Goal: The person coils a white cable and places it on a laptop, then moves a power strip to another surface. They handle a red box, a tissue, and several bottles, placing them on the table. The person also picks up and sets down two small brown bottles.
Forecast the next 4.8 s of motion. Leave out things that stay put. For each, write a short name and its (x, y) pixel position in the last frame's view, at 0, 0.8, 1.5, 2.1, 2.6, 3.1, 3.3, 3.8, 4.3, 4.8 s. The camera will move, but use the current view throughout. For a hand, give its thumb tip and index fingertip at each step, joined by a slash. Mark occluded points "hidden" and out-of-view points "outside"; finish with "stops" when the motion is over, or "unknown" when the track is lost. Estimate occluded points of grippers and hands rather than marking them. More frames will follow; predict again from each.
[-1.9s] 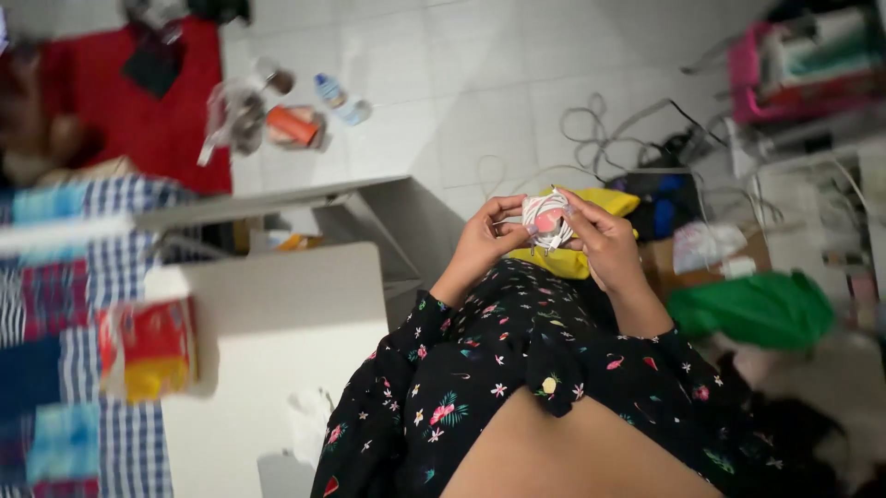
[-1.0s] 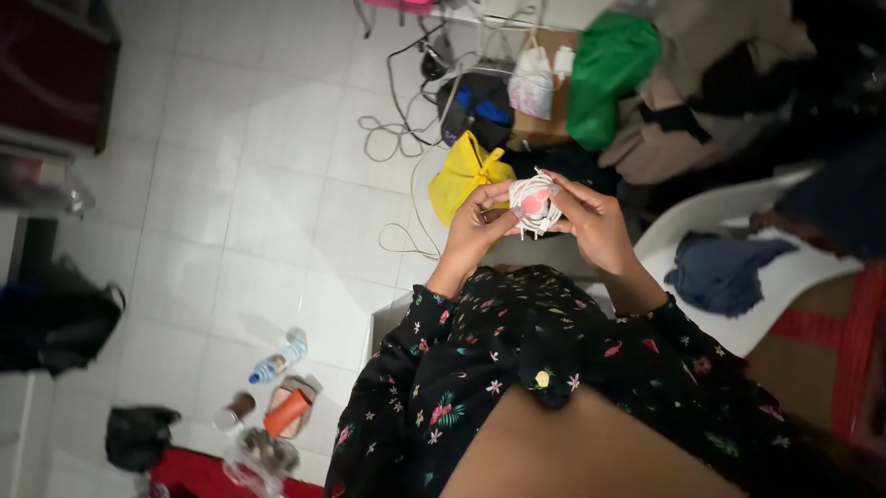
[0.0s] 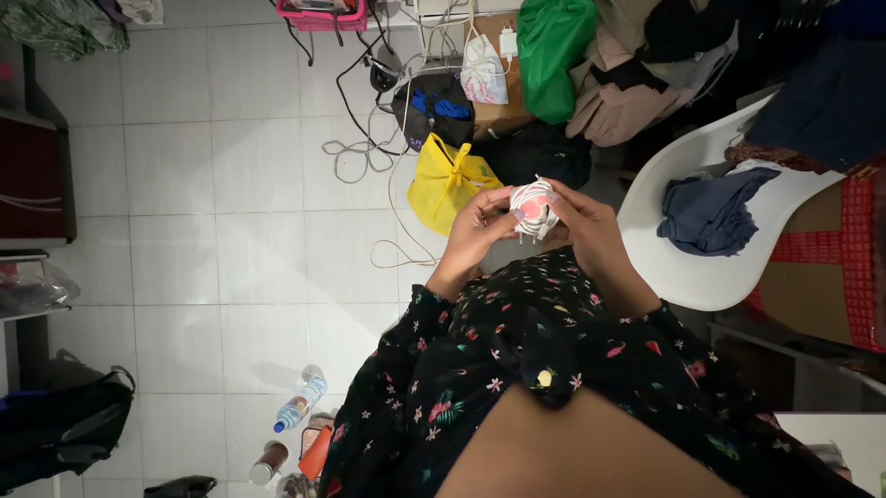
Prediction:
pink charger wrapped in white cable: (534, 209) (632, 78) outside outside hidden hidden hidden hidden hidden hidden
left hand: (518, 217)/(513, 188) (611, 87)/(604, 60) outside outside outside outside outside (733, 28)/(756, 30) (766, 186)/(782, 203) (802, 337)/(803, 356)
right hand: (550, 201)/(548, 183) (641, 81)/(648, 52) outside outside outside outside outside (794, 40)/(789, 26) (809, 227)/(813, 212) (817, 387)/(823, 376)

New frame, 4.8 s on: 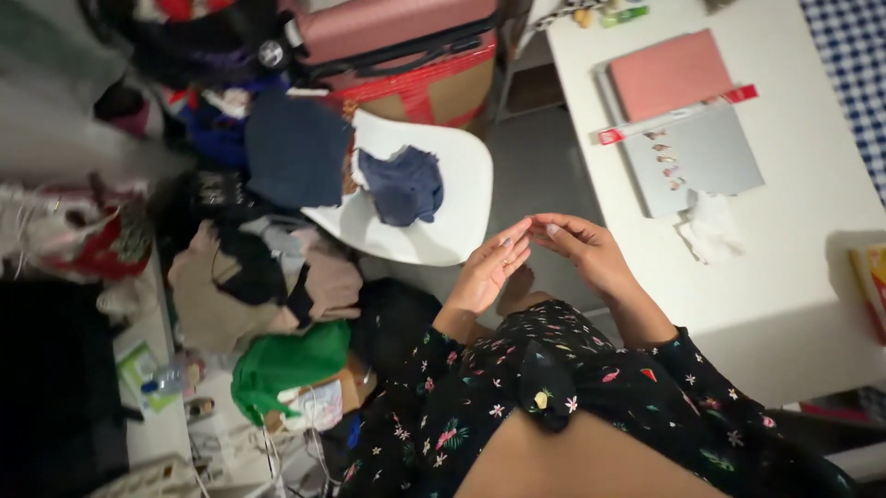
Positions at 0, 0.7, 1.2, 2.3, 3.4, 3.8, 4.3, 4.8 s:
clear water bottle with dark blue cap: hidden outside outside outside outside (821, 81) (860, 224) (831, 319)
left hand: (510, 242)/(524, 221) (627, 159)/(639, 155) (677, 115)/(685, 120) outside outside (816, 64)/(873, 20) (859, 197)/outside (836, 274)/(881, 285)
right hand: (551, 230)/(539, 217) (670, 167)/(658, 158) (701, 130)/(691, 123) outside outside (839, 31)/outside (875, 192)/outside (849, 294)/outside

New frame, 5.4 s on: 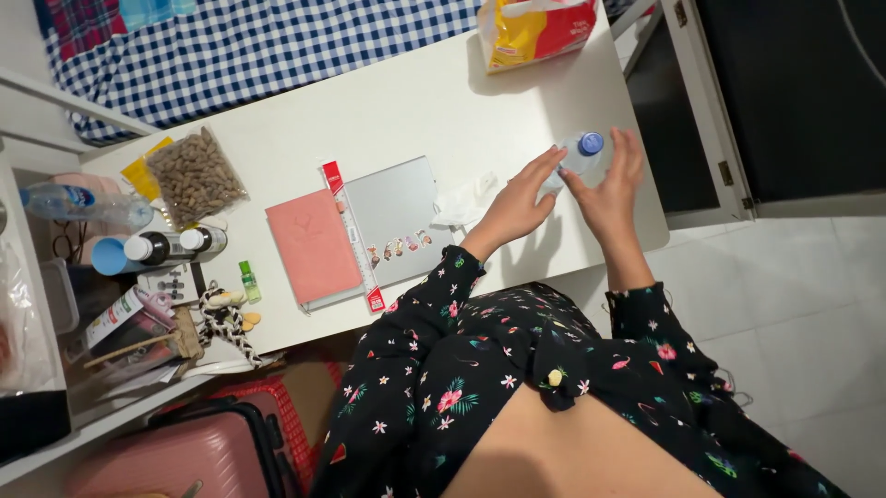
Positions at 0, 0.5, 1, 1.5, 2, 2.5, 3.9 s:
clear water bottle with light blue cap: (89, 205) (89, 205) (89, 205) (89, 205) (89, 205) (98, 211) (447, 174)
left hand: (549, 196)/(564, 149) (456, 188)/(457, 153) (287, 244)/(282, 215) (172, 265)/(152, 251) (95, 238)/(60, 237) (97, 229)/(58, 221) (412, 200)/(411, 159)
right hand: (562, 173)/(615, 128) (466, 186)/(465, 151) (302, 237)/(274, 206) (181, 258)/(143, 226) (88, 235)/(65, 184) (92, 228)/(53, 202) (425, 196)/(447, 136)

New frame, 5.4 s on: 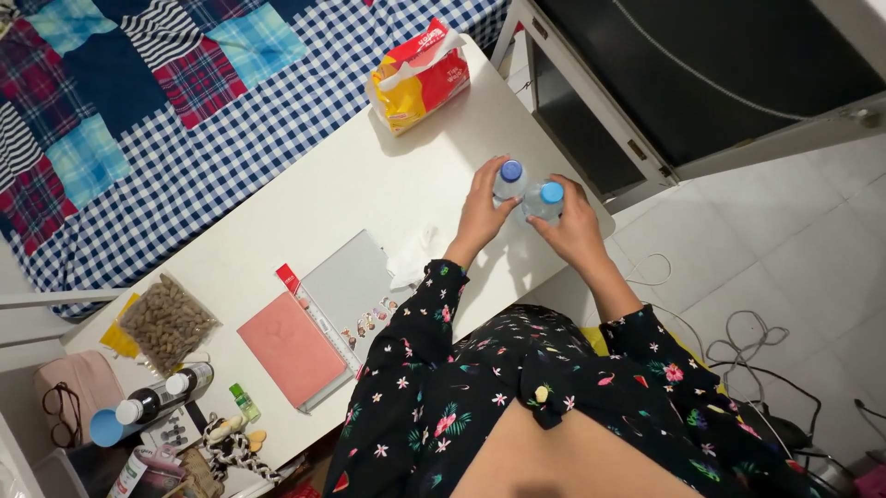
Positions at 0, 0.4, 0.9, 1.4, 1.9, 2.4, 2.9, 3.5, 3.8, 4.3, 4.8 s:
clear water bottle with dark blue cap: (508, 181) (538, 173) stops
clear water bottle with light blue cap: (544, 202) (570, 193) (559, 203) stops
larger brown bottle with white cap: (141, 407) (141, 407) (141, 407) (141, 407) (141, 407) (141, 407) (141, 407) (141, 407) (141, 407) (151, 405) (164, 398)
left hand: (518, 197)/(507, 155) (546, 188)/(539, 138) (531, 205)/(503, 153) (521, 217)/(516, 187) (435, 277)/(429, 260) (358, 349)/(343, 337) (314, 402)/(295, 392) (209, 444)/(194, 433) (152, 439)/(112, 450) (166, 408)/(124, 411) (173, 403)/(122, 414)
right hand: (531, 221)/(553, 176) (558, 211)/(599, 167) (546, 219)/(591, 163) (544, 219)/(557, 191) (437, 284)/(427, 271) (357, 354)/(339, 347) (311, 408)/(286, 405) (211, 441)/(186, 437) (178, 427)/(129, 419) (216, 391)/(177, 387) (191, 385)/(175, 358)

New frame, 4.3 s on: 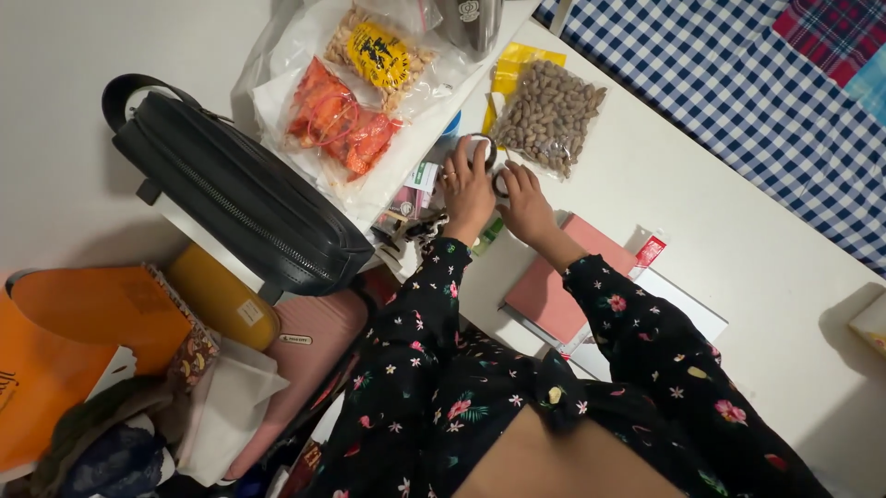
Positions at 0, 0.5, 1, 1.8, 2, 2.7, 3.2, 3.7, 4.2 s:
larger brown bottle with white cap: (478, 151) (500, 173) (593, 234) (610, 329) (590, 309) (575, 307) (574, 304) (574, 304) hidden
smaller brown bottle with white cap: (504, 181) (545, 192) (676, 236) (709, 336) (703, 310) (615, 280) (617, 296) hidden hidden
left hand: (488, 178)/(483, 141) (507, 193)/(494, 152) (596, 244)/(584, 172) (642, 357)/(634, 284) (619, 341)/(602, 277) (595, 334)/(588, 294) (573, 378)/(559, 285) (442, 219)/(441, 205) (452, 187)/(446, 182)
right hand: (499, 208)/(500, 169) (527, 203)/(554, 174) (705, 234)/(710, 206) (710, 311)/(721, 291) (668, 317)/(734, 272) (597, 292)/(609, 263) (645, 298)/(624, 252) (482, 202)/(490, 179) (466, 173)/(474, 158)

